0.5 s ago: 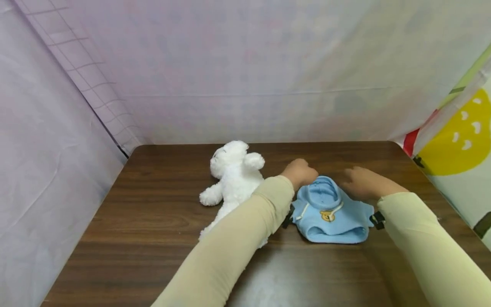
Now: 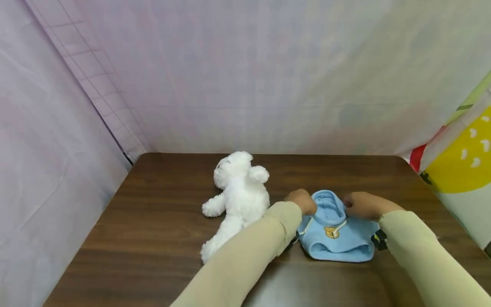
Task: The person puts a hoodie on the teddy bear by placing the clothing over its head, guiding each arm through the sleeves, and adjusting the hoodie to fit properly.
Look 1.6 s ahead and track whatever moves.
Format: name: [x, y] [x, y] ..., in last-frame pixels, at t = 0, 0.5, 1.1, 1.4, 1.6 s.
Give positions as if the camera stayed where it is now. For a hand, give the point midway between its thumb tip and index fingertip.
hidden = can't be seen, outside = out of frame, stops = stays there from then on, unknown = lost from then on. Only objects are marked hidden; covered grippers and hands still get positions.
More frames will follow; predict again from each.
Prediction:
small light blue hoodie: [333, 228] [336, 216] [338, 198] [327, 186] hidden
right hand: [349, 211] [353, 197] [361, 182] [354, 172] unknown

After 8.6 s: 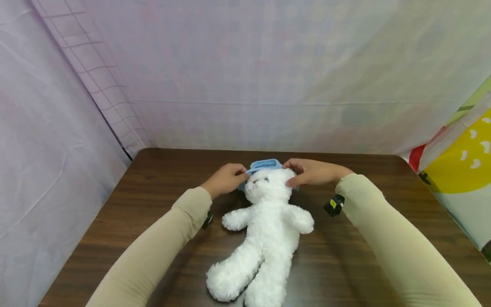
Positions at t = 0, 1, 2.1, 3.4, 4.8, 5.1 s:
white plush teddy bear: [269, 231] [275, 234] [277, 237] [272, 222] [270, 218] [271, 215]
small light blue hoodie: [264, 166] [267, 168] [269, 178] [267, 161] [268, 172] [269, 176]
left hand: [256, 177] [261, 185] [268, 193] [267, 196] [267, 204] [267, 204]
right hand: [288, 176] [290, 177] [291, 189] [287, 193] [284, 201] [285, 201]

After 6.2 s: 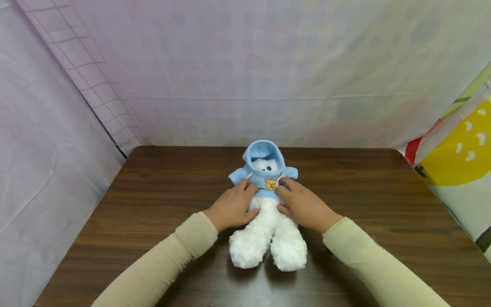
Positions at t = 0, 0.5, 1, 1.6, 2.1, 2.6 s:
white plush teddy bear: [267, 212] [267, 210] [266, 212] [268, 213] [271, 214] [278, 214]
small light blue hoodie: [265, 178] [267, 182] [263, 182] [266, 178] [263, 178] [266, 168]
right hand: [282, 199] [285, 199] [281, 199] [282, 196] [295, 194] [294, 185]

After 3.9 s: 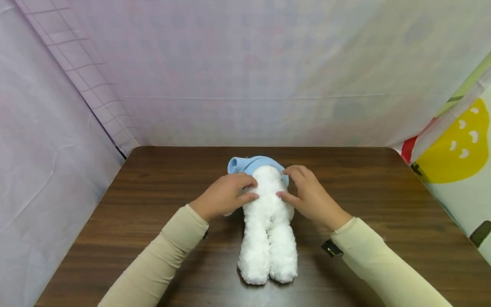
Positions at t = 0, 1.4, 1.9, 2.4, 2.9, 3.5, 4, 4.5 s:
small light blue hoodie: [258, 164] [260, 170] [260, 170] [260, 170] [261, 174] [262, 175] [264, 178] [266, 178]
right hand: [285, 183] [270, 188] [269, 191] [269, 193] [271, 198] [274, 197] [278, 200] [280, 202]

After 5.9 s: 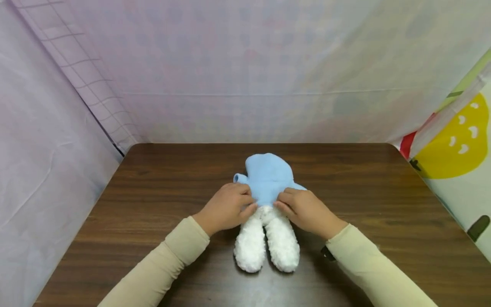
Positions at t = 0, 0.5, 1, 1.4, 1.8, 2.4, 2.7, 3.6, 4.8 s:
left hand: [261, 206] [268, 192] [271, 193] [269, 195] [268, 198] [269, 196] [271, 190] [267, 198] [270, 195]
right hand: [284, 207] [277, 187] [279, 192] [281, 197] [282, 199] [279, 190] [280, 185] [283, 197] [283, 196]

